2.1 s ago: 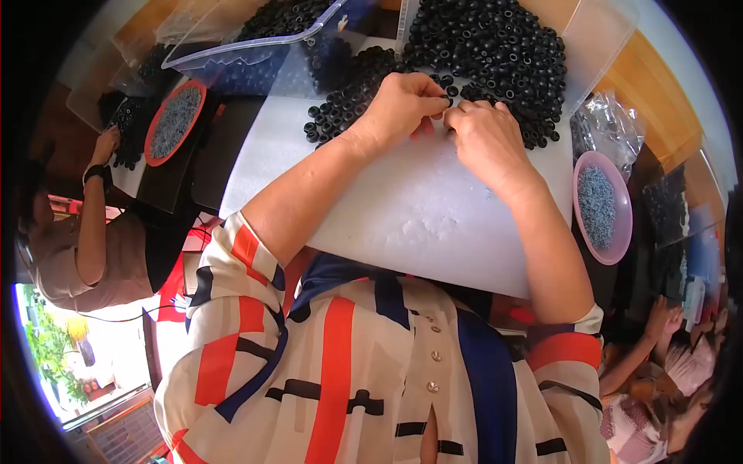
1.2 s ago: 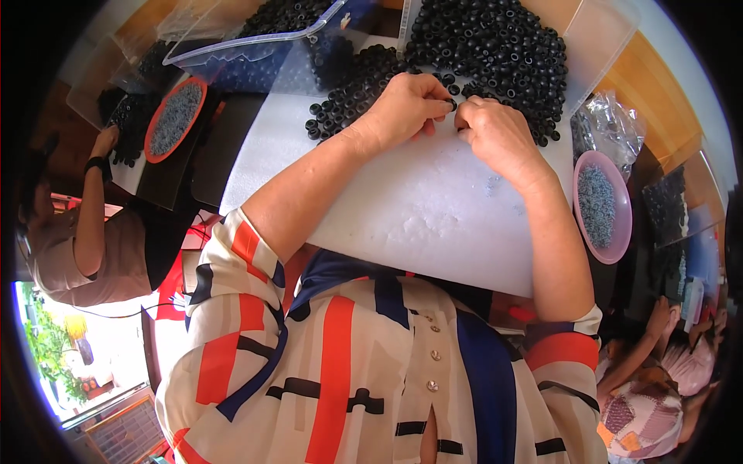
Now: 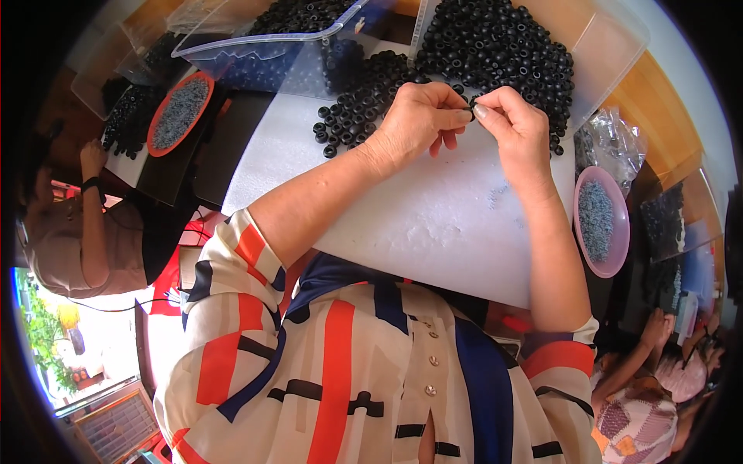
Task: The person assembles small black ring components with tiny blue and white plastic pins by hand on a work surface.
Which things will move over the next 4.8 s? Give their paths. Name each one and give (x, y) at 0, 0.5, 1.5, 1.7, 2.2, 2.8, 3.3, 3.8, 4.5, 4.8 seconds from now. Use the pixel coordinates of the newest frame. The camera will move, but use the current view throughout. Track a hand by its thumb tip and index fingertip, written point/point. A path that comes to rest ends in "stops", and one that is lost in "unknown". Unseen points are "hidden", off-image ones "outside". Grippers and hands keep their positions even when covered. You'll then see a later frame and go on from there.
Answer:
small black ring: (471, 111) (468, 115) (469, 115) (469, 118) (465, 114) (470, 121) (467, 133) (476, 107) hidden hidden
left hand: (467, 116)/(464, 120) (465, 119)/(460, 121) (461, 124)/(456, 122) (462, 121)/(458, 123) (459, 117)/(457, 120) (464, 122)/(463, 134) (463, 129)/(457, 142) (472, 107)/(469, 112) (509, 243)/(540, 193) (489, 252)/(522, 201)
right hand: (480, 110)/(484, 109) (477, 112)/(482, 111) (478, 119)/(480, 115) (478, 119)/(481, 114) (464, 129)/(476, 115) (458, 124)/(475, 115) (447, 139)/(470, 132) (456, 113)/(475, 100) (602, 74)/(604, 81) (602, 87)/(602, 91)

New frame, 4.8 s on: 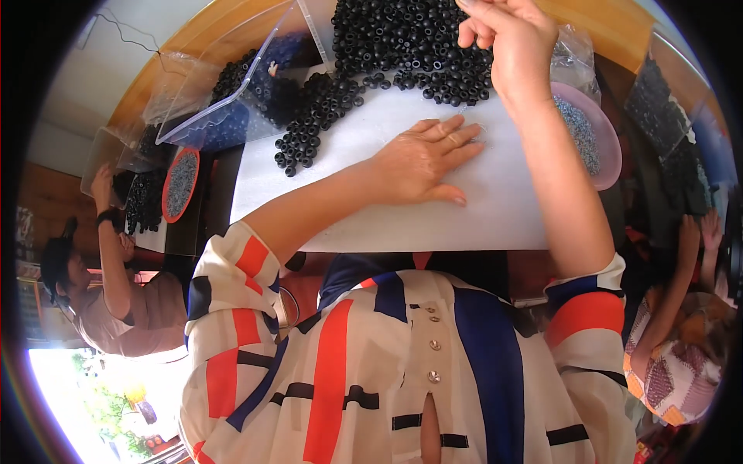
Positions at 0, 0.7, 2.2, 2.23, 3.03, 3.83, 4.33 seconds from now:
left hand: (462, 207)/(478, 146) (404, 191)/(418, 139) (363, 180)/(366, 160) (366, 177)/(369, 160) (380, 96)/(386, 98) (369, 73)/(381, 77) (386, 79)/(398, 91)
right hand: outside/(468, 2) (454, 43)/(456, 44) (445, 56)/(447, 55) (446, 56)/(447, 56) (407, 76)/(401, 64) (381, 82)/(383, 75) (410, 76)/(402, 76)

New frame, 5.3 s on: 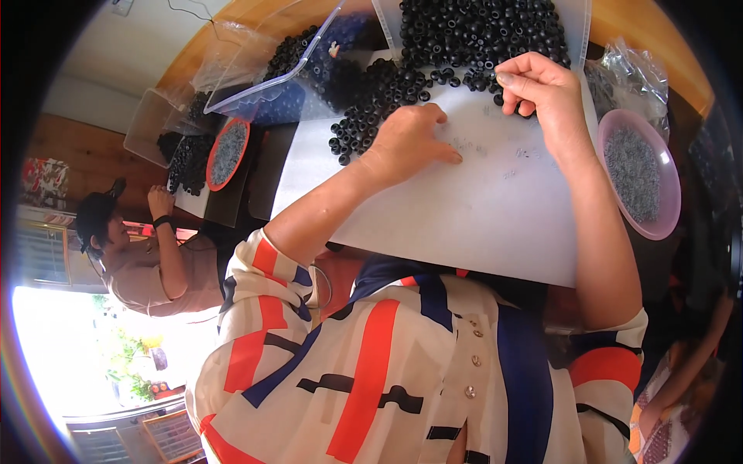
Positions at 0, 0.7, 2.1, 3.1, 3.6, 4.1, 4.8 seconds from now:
left hand: (452, 155)/(438, 120) (450, 87)/(454, 76) (468, 128)/(467, 125) (461, 116)/(463, 118) (415, 69)/(419, 76) (405, 61)/(411, 67) (393, 60)/(395, 66)
right hand: (503, 75)/(500, 75) (507, 74)/(508, 76) (478, 115)/(473, 109) (470, 125)/(466, 108) (495, 74)/(485, 67) (480, 63)/(471, 55) (425, 112)/(417, 106)

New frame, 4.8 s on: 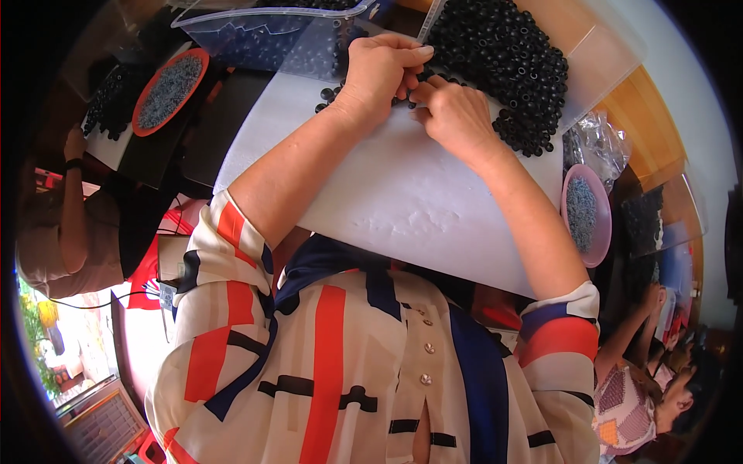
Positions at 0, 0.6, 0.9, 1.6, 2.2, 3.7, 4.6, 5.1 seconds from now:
small black ring: hidden hidden hidden (451, 98) (462, 114) stops
left hand: (430, 51)/(425, 57) (441, 66)/(435, 71) (442, 69)/(436, 75) (447, 99)/(446, 99) (459, 117)/(455, 119) stops
right hand: (423, 109)/(416, 100) (447, 129)/(450, 127) (453, 130)/(454, 126) (452, 130)/(452, 128) (478, 107)/(476, 104) (481, 113)/(482, 108) (472, 123)/(477, 115) (467, 125)/(471, 112)

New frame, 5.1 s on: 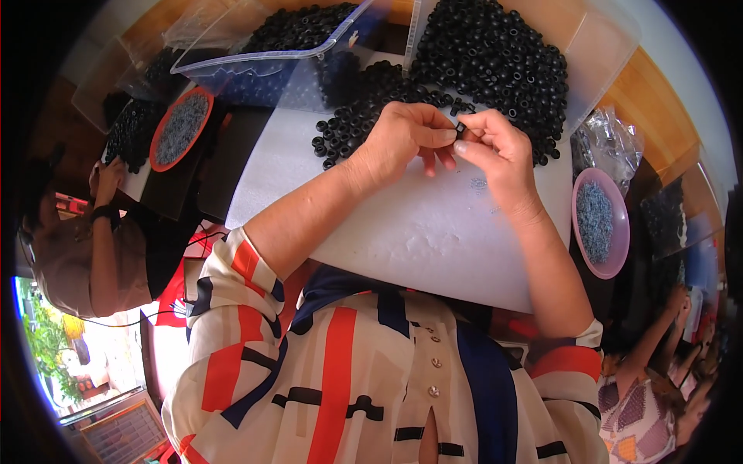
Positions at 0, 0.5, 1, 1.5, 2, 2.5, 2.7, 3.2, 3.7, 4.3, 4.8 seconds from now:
right hand: (461, 142)/(464, 128) (469, 131)/(462, 129) (470, 138)/(465, 134) (458, 145)/(460, 132) (460, 147)/(465, 135) (457, 148)/(466, 133) (459, 147)/(468, 130) (467, 129)/(462, 129) (466, 126)/(461, 132) (465, 132)/(464, 136) (469, 138)/(466, 133)

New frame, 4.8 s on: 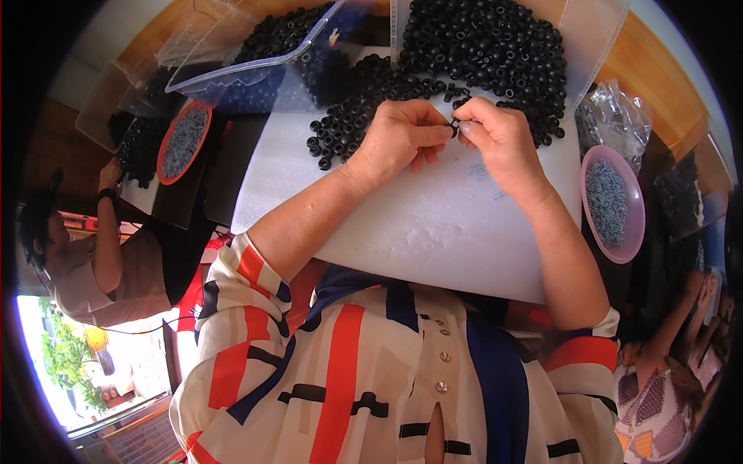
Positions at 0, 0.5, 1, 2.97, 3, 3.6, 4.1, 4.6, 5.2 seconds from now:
small black ring: (454, 128) (453, 127) (450, 123) hidden hidden (442, 155) stops
left hand: (448, 132)/(445, 136) (444, 129)/(444, 136) (442, 123)/(441, 132) (442, 152)/(436, 151) stops
right hand: (464, 124)/(460, 119) (464, 126)/(456, 122) (458, 127)/(454, 123) (443, 164)/(459, 154) (443, 163)/(459, 153) (454, 154)/(457, 150) (456, 150)/(456, 146) (458, 154)/(459, 148) (457, 149)/(454, 145)

